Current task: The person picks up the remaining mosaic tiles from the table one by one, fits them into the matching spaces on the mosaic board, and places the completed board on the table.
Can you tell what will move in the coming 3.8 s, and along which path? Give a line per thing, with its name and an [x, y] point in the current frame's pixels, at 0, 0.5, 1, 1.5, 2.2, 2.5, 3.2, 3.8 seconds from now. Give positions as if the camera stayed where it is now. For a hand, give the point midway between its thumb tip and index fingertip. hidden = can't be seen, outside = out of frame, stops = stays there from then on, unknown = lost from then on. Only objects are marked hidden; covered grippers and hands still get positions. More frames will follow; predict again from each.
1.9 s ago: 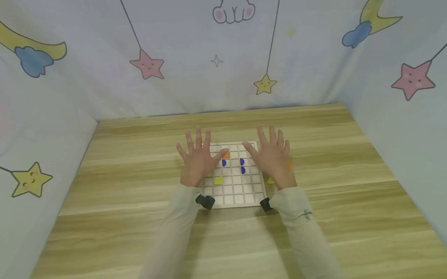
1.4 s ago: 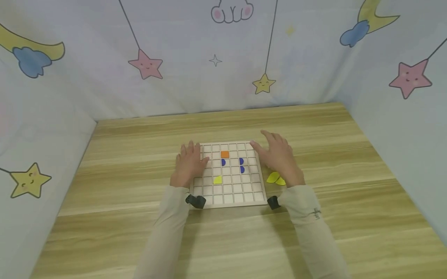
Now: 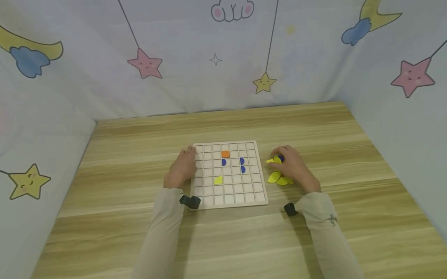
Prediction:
yellow quarter-circle tile: [270, 161] [270, 162] [270, 159] [263, 156] [252, 158] [249, 158] [241, 164] [233, 171]
right hand: [265, 159] [266, 163] [266, 161] [259, 157] [248, 159] [246, 160] [237, 165] [230, 172]

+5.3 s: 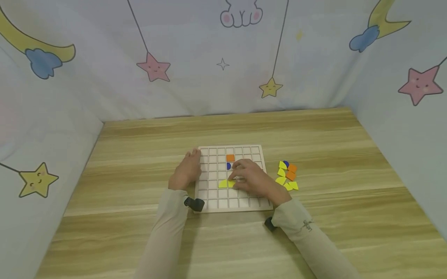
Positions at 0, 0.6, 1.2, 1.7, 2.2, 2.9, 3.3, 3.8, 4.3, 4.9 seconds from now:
yellow quarter-circle tile: [281, 181] [281, 181] [281, 181] [281, 181] [281, 181] [281, 181] [275, 186] [276, 184] [274, 183] [268, 177]
right hand: [228, 183] [230, 183] [229, 181] [238, 174] [254, 170] [266, 173] [270, 180] [271, 184] [270, 184] [264, 178]

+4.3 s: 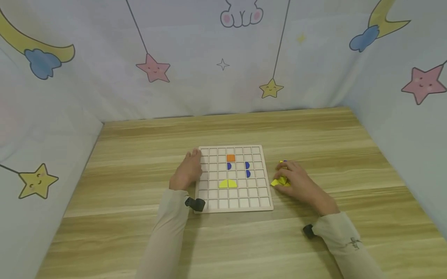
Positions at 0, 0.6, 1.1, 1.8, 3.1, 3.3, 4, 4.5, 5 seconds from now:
yellow quarter-circle tile: [275, 182] [270, 177] [261, 177] [246, 179] [225, 186] [224, 187] stops
right hand: [271, 183] [265, 178] [256, 177] [242, 180] [222, 187] [221, 188] stops

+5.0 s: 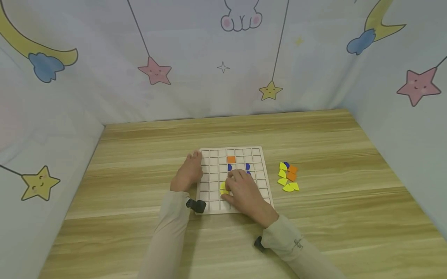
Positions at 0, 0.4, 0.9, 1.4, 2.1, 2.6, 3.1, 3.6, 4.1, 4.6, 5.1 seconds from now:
yellow quarter-circle tile: [288, 188] [288, 188] [288, 188] [288, 188] [287, 187] [286, 187] [286, 186] [285, 183] [274, 176] [260, 176] [248, 181]
right hand: [222, 193] [222, 193] [224, 193] [241, 186] [269, 184] [285, 194] [282, 190] [283, 187] [271, 176] [257, 178] [244, 182]

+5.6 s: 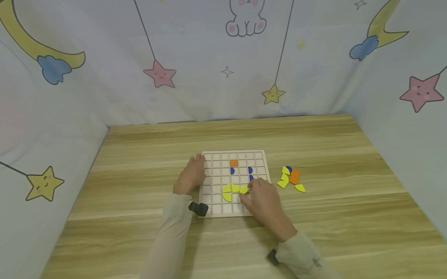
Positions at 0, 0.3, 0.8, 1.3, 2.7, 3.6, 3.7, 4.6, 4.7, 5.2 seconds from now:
yellow quarter-circle tile: [244, 190] [241, 192] [237, 195] stops
right hand: [240, 191] [238, 194] [235, 197] [237, 196] [249, 183] [282, 168] stops

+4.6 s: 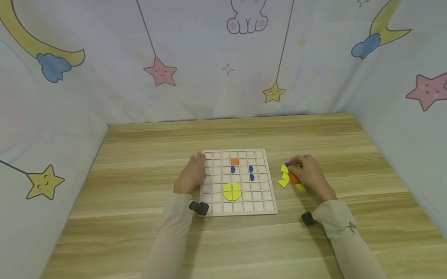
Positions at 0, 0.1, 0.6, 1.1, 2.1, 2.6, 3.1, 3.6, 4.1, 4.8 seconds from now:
blue semicircle tile: [288, 164] [288, 164] [287, 164] [287, 164] [288, 165] [286, 164] [280, 163] [274, 162] [269, 163] [260, 166]
right hand: [285, 165] [284, 165] [282, 165] [282, 166] [282, 166] [281, 165] [275, 164] [270, 163] [263, 164] [255, 166]

